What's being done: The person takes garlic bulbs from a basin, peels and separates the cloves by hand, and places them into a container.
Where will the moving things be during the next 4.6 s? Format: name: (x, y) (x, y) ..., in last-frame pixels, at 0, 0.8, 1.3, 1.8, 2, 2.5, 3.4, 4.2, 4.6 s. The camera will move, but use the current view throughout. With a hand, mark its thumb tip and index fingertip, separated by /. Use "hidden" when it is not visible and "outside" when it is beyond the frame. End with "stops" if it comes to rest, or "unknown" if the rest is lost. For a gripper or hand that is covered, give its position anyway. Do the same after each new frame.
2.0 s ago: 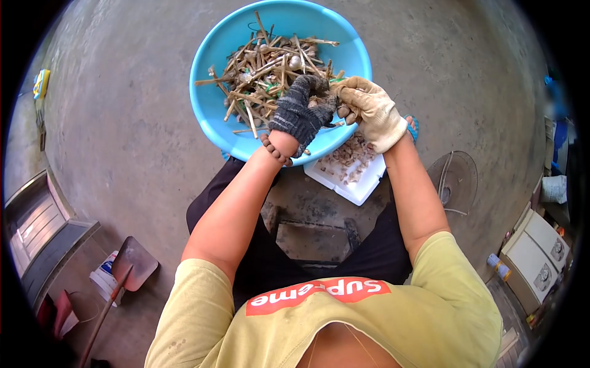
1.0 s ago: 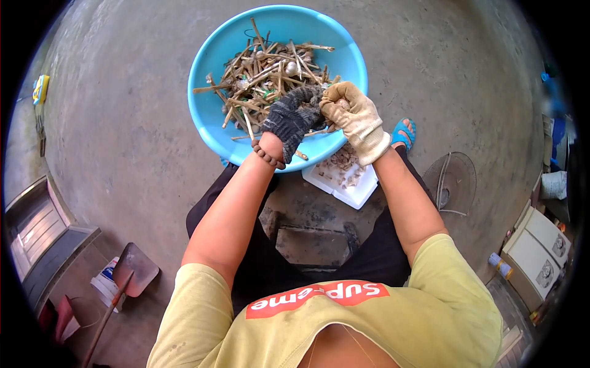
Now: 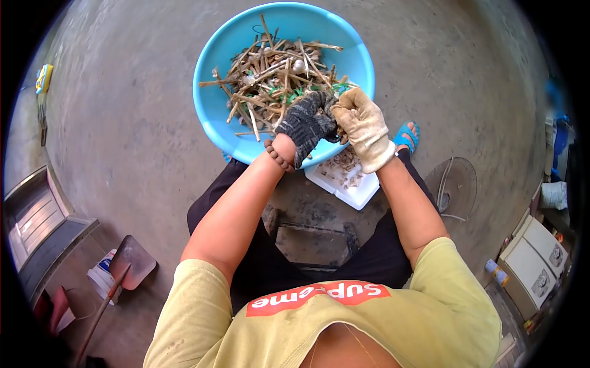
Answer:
partly peeled garlic bulb: (328, 107) (323, 102) (317, 89) (317, 103) (323, 113) (333, 101) (326, 106) (333, 108) (327, 110)
left hand: (339, 118)/(338, 108) (333, 106)/(330, 98) (319, 96)/(317, 95) (294, 68)/(319, 83) (320, 79)/(336, 97) (332, 123)/(334, 104) (322, 120)/(324, 101) (320, 119)/(328, 104) (326, 130)/(329, 118)
right hand: (333, 109)/(339, 108) (337, 101)/(330, 95) (359, 136)/(355, 133) (356, 107)/(353, 97) (327, 118)/(328, 106) (346, 102)/(344, 100) (327, 113)/(331, 103) (330, 114)/(333, 101) (329, 116)/(334, 106)

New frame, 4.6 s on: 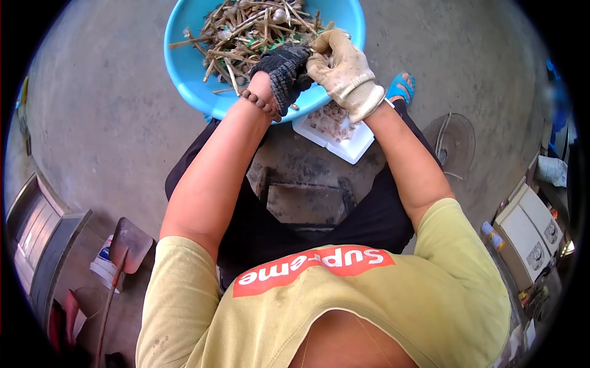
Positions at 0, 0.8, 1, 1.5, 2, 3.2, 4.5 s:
partly peeled garlic bulb: (312, 53) (310, 45) (318, 49) (310, 43) (317, 42) hidden hidden
left hand: (311, 76)/(314, 64) (321, 61)/(311, 48) (321, 58)/(313, 44) (308, 71)/(313, 50) (319, 59)/(319, 40) (340, 138)/(349, 115) (290, 86)/(278, 64)
right hand: (314, 59)/(320, 48) (313, 43)/(315, 45) (330, 32)/(323, 39) (316, 43)/(315, 42) (313, 45)/(317, 42) (354, 114)/(357, 109) (348, 20)/(335, 28)

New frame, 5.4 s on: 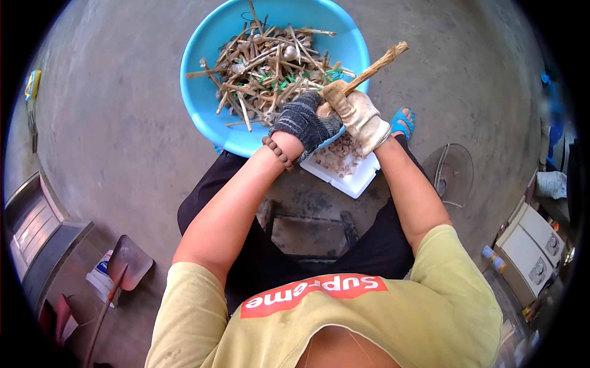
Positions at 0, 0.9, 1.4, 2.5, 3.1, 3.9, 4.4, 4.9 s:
whole tan garlic bulb: (325, 109) (328, 114) (335, 119) (316, 103) (328, 116) (319, 90) (314, 88) (311, 90)
left hand: (340, 120)/(323, 103) (339, 120)/(326, 110) (342, 131)/(328, 113) (327, 102)/(315, 87) (340, 123)/(331, 109) (338, 112)/(322, 75) (334, 99)/(321, 74) (324, 94)/(316, 78)
right hand: (325, 92)/(322, 96) (325, 105)/(315, 91) (323, 90)/(323, 98) (348, 69)/(324, 71) (358, 58)/(327, 78) (335, 68)/(350, 47) (317, 106)/(318, 77) (309, 110)/(315, 85)

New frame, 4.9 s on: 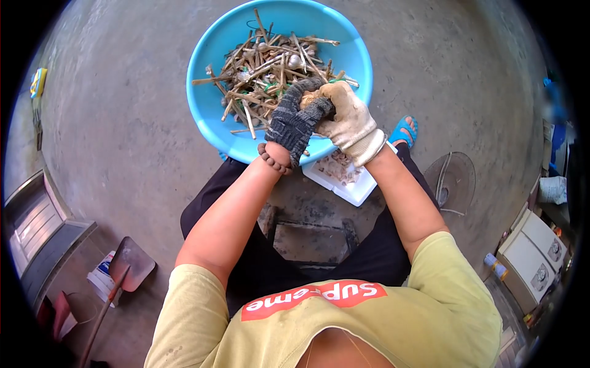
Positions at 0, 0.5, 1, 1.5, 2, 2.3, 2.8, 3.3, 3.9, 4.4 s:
left hand: (326, 105)/(318, 88) (307, 106)/(314, 87) (305, 111)/(315, 85) (303, 109)/(309, 84) (305, 113)/(298, 74) (307, 110)/(297, 66) (301, 98)/(308, 77) (295, 101)/(307, 76) (296, 99)/(309, 80) (307, 111)/(311, 80)
right hand: (311, 120)/(317, 96) (311, 119)/(318, 102) (304, 125)/(313, 103) (304, 121)/(312, 101) (312, 105)/(316, 101) (320, 101)/(321, 100) (314, 96)/(314, 83) (322, 95)/(323, 94) (321, 101)/(325, 100) (324, 95)/(329, 89)

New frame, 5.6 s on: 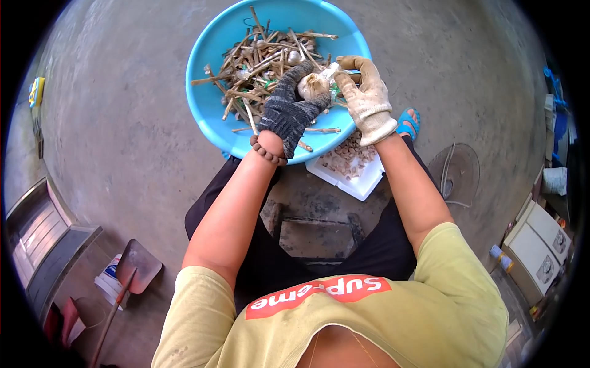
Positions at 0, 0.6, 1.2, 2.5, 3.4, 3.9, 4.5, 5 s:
whole tan garlic bulb: (313, 87) (316, 88) (314, 88) (313, 97) (312, 96) (313, 102) (302, 93) (300, 93)
left hand: (332, 99)/(314, 71) (319, 95)/(308, 74) (318, 98)/(314, 78) (325, 108)/(312, 86) (318, 103)/(302, 82) (324, 109)/(308, 87) (318, 97)/(301, 79) (312, 100)/(312, 88)
right hand: (338, 73)/(341, 66) (319, 101)/(324, 77) (319, 101)/(329, 94) (313, 100)/(325, 98) (337, 83)/(334, 77) (321, 101)/(322, 94) (325, 84)/(319, 84) (320, 92)/(321, 87)

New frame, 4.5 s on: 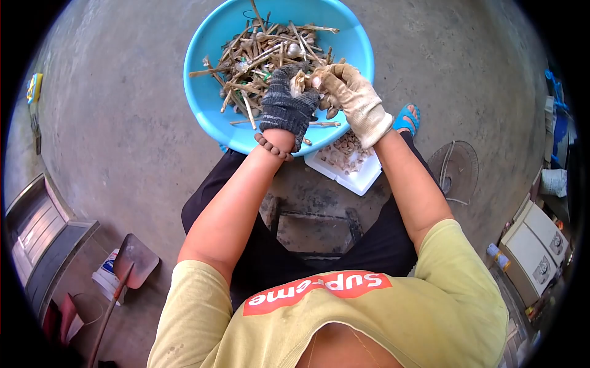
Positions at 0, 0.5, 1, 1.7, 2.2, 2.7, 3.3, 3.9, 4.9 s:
whole tan garlic bulb: (302, 85) (300, 85) (293, 85) (300, 96) (301, 99) (312, 100) (313, 95) (310, 91) (322, 89)
left hand: (319, 90)/(301, 70) (313, 92)/(312, 80) (301, 102)/(306, 90) (298, 102)/(304, 87) (301, 106)/(300, 92) (317, 104)/(316, 87) (309, 107)/(313, 96) (307, 106)/(304, 99) (328, 105)/(318, 68)
right hand: (326, 75)/(319, 76) (320, 84)/(322, 80) (315, 84)/(317, 80) (308, 94)/(307, 86) (319, 85)/(323, 68) (323, 98)/(317, 66) (312, 99)/(312, 82) (343, 72)/(332, 58) (334, 77)/(329, 79)

